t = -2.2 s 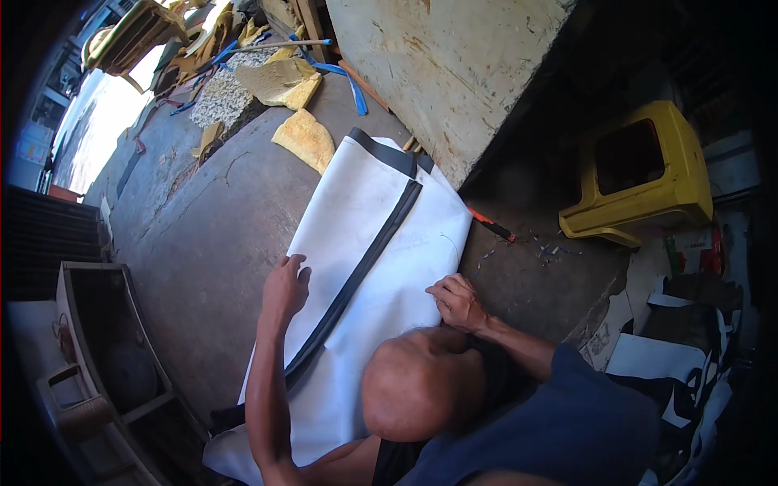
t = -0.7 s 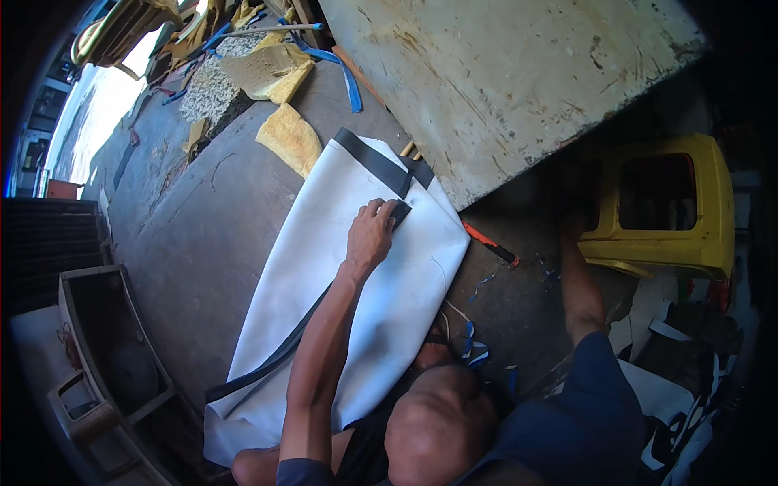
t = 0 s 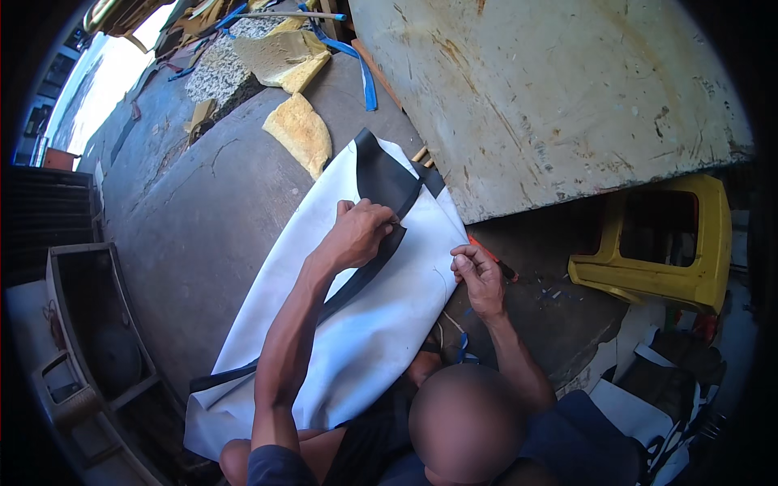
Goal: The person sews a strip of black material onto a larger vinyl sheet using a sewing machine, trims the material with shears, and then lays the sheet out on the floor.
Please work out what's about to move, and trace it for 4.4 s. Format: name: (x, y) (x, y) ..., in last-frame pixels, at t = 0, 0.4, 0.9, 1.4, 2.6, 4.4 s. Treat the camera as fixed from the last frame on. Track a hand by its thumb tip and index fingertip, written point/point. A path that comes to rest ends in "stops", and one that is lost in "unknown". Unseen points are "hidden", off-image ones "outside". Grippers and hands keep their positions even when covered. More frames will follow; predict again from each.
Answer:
white and black vinyl sheet with black strip: (340, 304) (325, 331) (315, 338) (319, 337) (316, 339) (311, 340)
small metal zipper slider: (455, 259) (404, 268) (411, 276) (420, 275) (427, 271) (443, 265)
left hand: (388, 229)/(393, 226) (394, 268)/(393, 262) (400, 272)/(400, 266) (410, 270)/(410, 267) (414, 269)/(414, 263) (396, 257)/(397, 257)
right hand: (460, 258)/(452, 254) (412, 279)/(410, 262) (418, 284)/(417, 270) (424, 279)/(427, 265) (436, 268)/(430, 261) (450, 261)/(442, 248)

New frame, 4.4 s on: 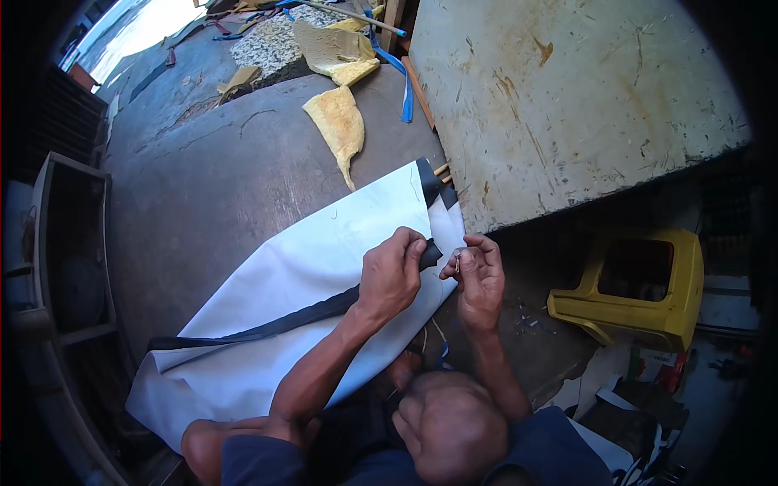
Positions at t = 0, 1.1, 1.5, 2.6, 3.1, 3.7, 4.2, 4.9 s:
white and black vinyl sheet with black strip: (316, 306) (322, 304) (321, 304) (326, 297) (337, 296) (333, 297) (330, 292) (328, 291)
left hand: (419, 240)/(417, 243) (435, 258)/(436, 252) (436, 265)/(438, 255) (418, 253)/(421, 246) (340, 197)/(337, 195) (359, 202)/(357, 198) (436, 256)/(434, 246) (431, 271)/(437, 264)
right hand: (466, 253)/(459, 242) (457, 261)/(457, 250) (459, 258)/(456, 248) (453, 256)/(449, 246) (454, 234)/(448, 234) (431, 191)/(428, 197) (471, 225)/(456, 220) (445, 242)/(441, 265)

